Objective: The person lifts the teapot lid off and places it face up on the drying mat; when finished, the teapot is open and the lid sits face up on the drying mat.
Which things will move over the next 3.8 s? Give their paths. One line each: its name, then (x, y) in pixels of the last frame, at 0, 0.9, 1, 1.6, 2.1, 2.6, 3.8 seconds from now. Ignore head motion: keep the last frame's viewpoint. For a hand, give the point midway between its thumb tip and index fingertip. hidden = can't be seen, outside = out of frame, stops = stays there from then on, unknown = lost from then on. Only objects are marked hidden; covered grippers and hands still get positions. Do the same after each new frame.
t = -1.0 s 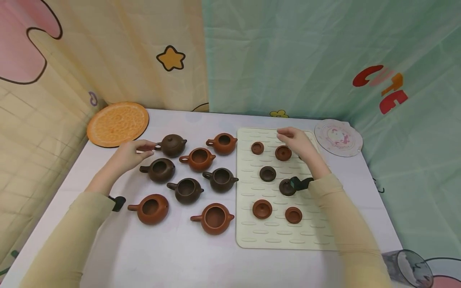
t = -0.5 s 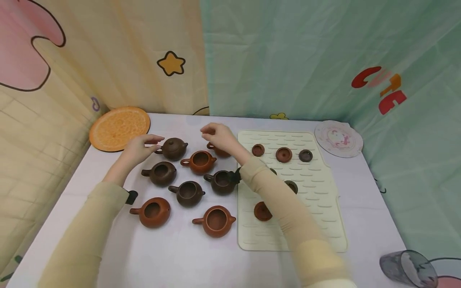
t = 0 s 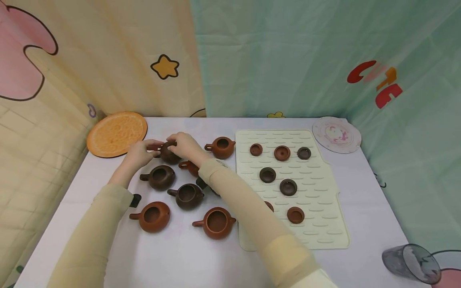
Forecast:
dark brown clay teapot lid: (170, 146) (167, 147) (167, 145) (202, 139) (252, 150) (306, 163) (312, 186)
right hand: (165, 144) (164, 144) (166, 142) (202, 136) (254, 143) (308, 155) (311, 178)

